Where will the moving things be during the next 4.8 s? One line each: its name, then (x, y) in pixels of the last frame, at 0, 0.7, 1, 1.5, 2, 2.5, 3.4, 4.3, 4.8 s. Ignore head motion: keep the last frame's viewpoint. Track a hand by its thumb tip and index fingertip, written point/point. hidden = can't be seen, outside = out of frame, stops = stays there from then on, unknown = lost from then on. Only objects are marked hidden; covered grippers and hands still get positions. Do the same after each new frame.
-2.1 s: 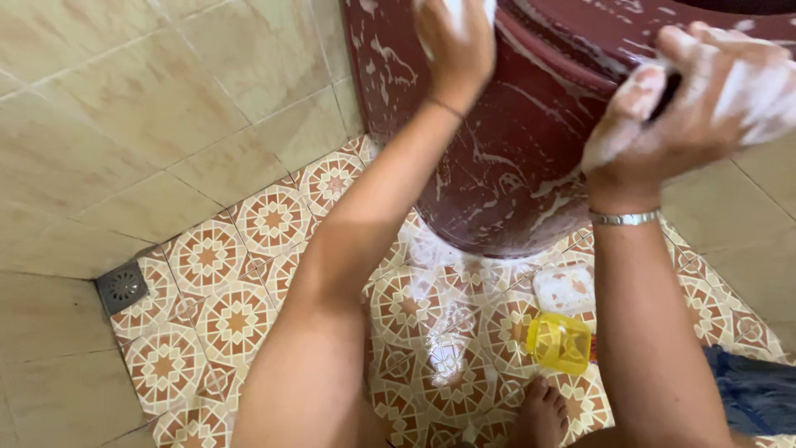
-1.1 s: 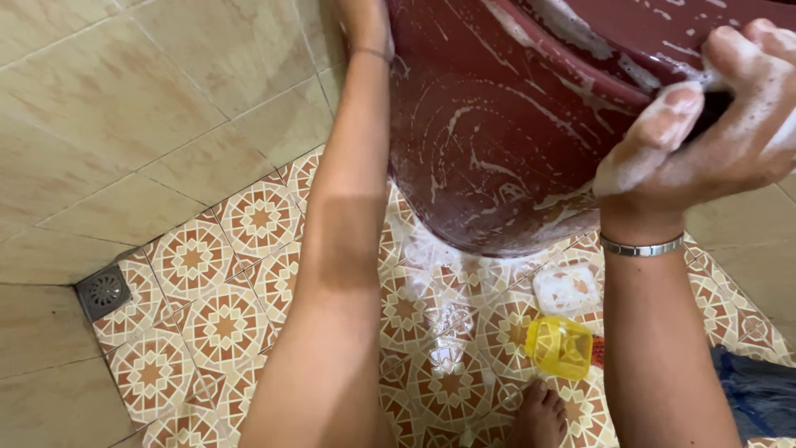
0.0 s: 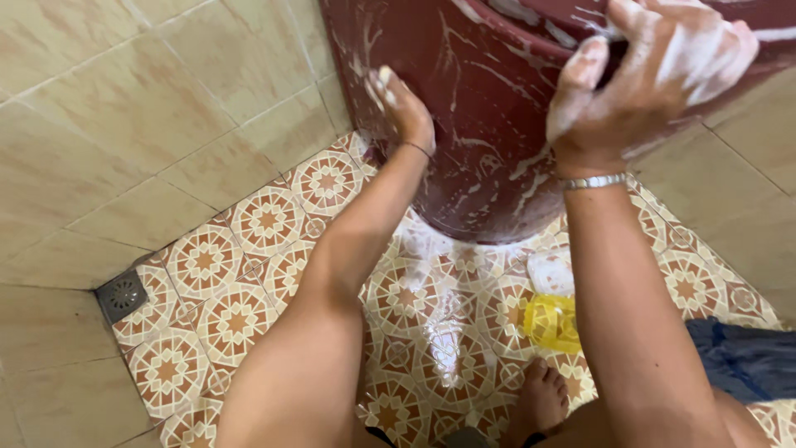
yellow and green sponge: hidden (535, 144) (554, 204) (585, 256) (559, 268) (518, 270) (407, 219) (482, 258) (484, 264)
left hand: (387, 72)/(371, 67) (545, 133)/(525, 95) (542, 179)/(554, 157) (494, 242)/(494, 228) (485, 274)/(483, 267) (518, 287)/(520, 286) (408, 223)/(406, 206) (479, 266)/(475, 250) (483, 270)/(479, 255)
right hand: (601, 47)/(618, 19) (629, 78)/(640, 65) (570, 195)/(576, 177) (587, 250)/(593, 245) (558, 274)/(576, 266) (526, 266)/(533, 260) (479, 277)/(481, 266) (504, 269)/(503, 258) (490, 264)/(492, 269)

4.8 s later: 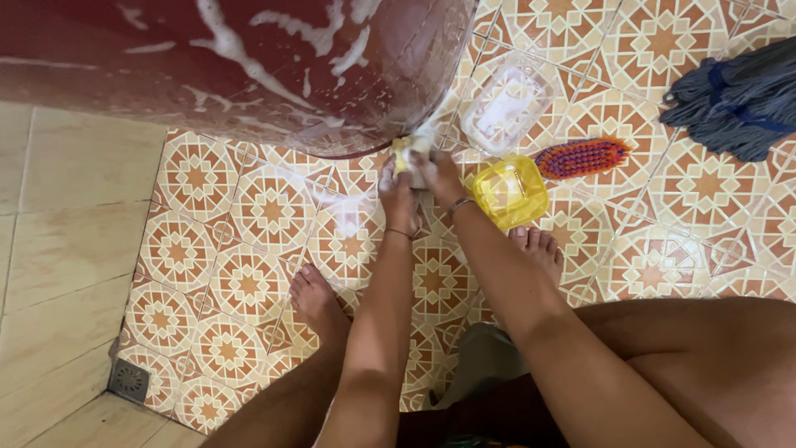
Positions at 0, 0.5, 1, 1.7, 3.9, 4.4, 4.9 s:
yellow and green sponge: (409, 159) (441, 119) (437, 168) (422, 138) outside (311, 17) outside
left hand: (408, 173)/(398, 154) (394, 179)/(386, 169) (372, 194)/(367, 184) (372, 193)/(368, 184) outside/(34, 32) unknown
right hand: (416, 154)/(423, 154) (434, 133)/(439, 126) (438, 166)/(457, 162) (448, 120)/(434, 115) outside (336, 73)/outside outside

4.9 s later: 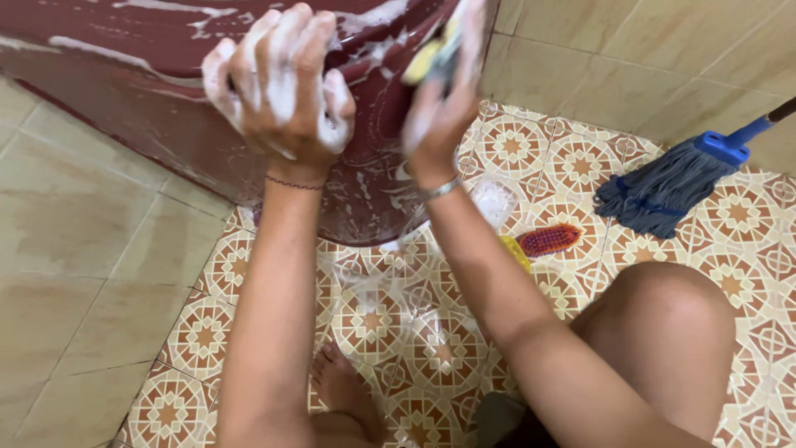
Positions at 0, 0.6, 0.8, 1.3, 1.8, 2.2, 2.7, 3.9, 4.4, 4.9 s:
yellow and green sponge: (434, 56) (474, 56) (448, 98) (443, 122) (439, 141) (413, 120) hidden (394, 166) (413, 229) (429, 207)
left hand: (324, 68)/(319, 15) (341, 67)/(336, 20) (344, 66)/(340, 20) (349, 72)/(341, 23) (349, 69)/(339, 24) (343, 71)/(333, 21) (350, 69)/(338, 30) (335, 69)/(320, 35) (334, 67)/(313, 29) (330, 66)/(308, 30)
right hand: (444, 75)/(468, 23) (478, 68)/(489, 35) (442, 97)/(465, 62) (469, 142)/(466, 139) (452, 131)/(469, 108) (433, 99)/(468, 60) (462, 141)/(475, 125) (415, 131)/(444, 101) (425, 223)/(430, 215) (433, 203)/(440, 190)

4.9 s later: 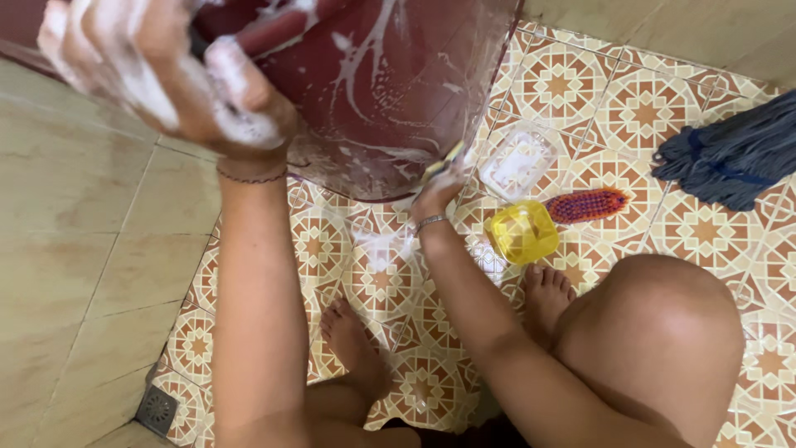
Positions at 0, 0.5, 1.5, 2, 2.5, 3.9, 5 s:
yellow and green sponge: (443, 163) (395, 170) (450, 177) (436, 184) (422, 71) hidden outside
left hand: (224, 34)/outside (236, 27)/outside (224, 29)/outside (236, 39)/outside (225, 57)/(187, 1) outside outside
right hand: (447, 159)/(457, 141) (390, 181)/(386, 160) (447, 178)/(450, 177) (433, 187)/(437, 188) (414, 112)/(432, 67) outside outside

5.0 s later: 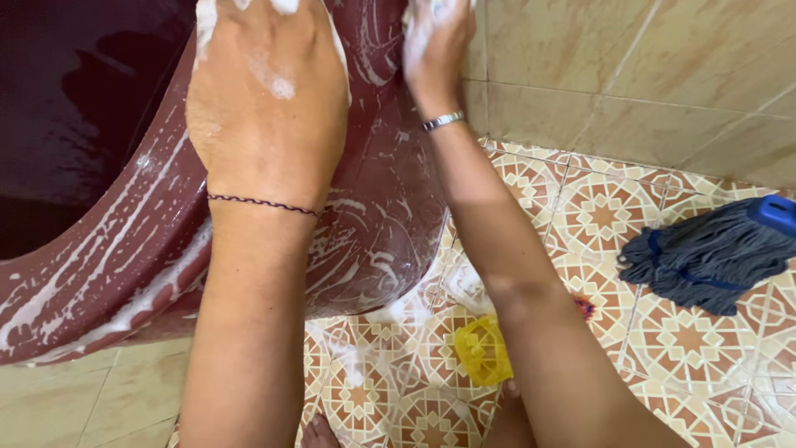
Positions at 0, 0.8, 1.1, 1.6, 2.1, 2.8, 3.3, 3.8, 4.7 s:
yellow and green sponge: (435, 10) (448, 163) (433, 61) (444, 92) (435, 75) (442, 194) (397, 134) (438, 188) (176, 295)
left hand: (296, 27)/(295, 29) (308, 19)/(317, 25) (307, 20)/(314, 23) (311, 25)/(315, 35) (312, 17)/(314, 40) (298, 27)/(302, 32) (316, 24)/(318, 42) (312, 53)/(310, 65) (76, 327)/(34, 297)
right hand: outside (454, 130)/(457, 133) (441, 66)/(445, 42) (450, 112)/(455, 84) (441, 84)/(444, 67) (443, 183)/(452, 185) (407, 112)/(403, 114) (441, 180)/(451, 171) (243, 307)/(166, 316)

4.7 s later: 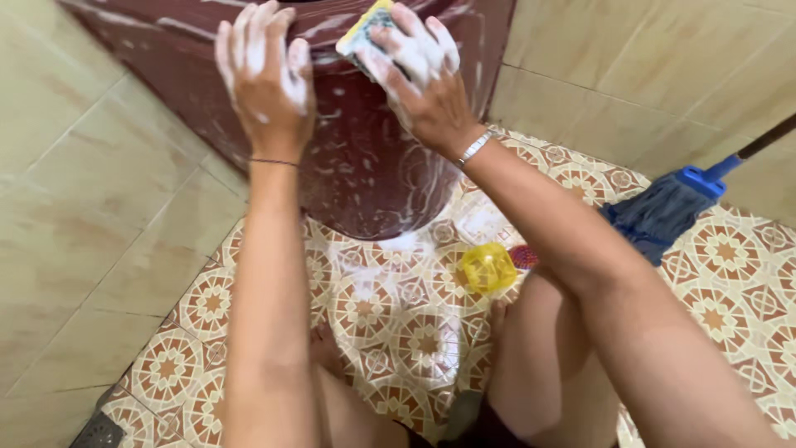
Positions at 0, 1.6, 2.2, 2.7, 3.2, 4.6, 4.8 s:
yellow and green sponge: (372, 35) (216, 75) (355, 72) (420, 71) (458, 71) hidden hidden
left hand: (305, 35)/(287, 8) (193, 79)/(158, 44) outside unknown
right hand: (392, 73)/(369, 40) (231, 83)/(232, 66) outside outside (449, 78)/(447, 77) (397, 107)/(409, 93) (386, 146)/(395, 135)

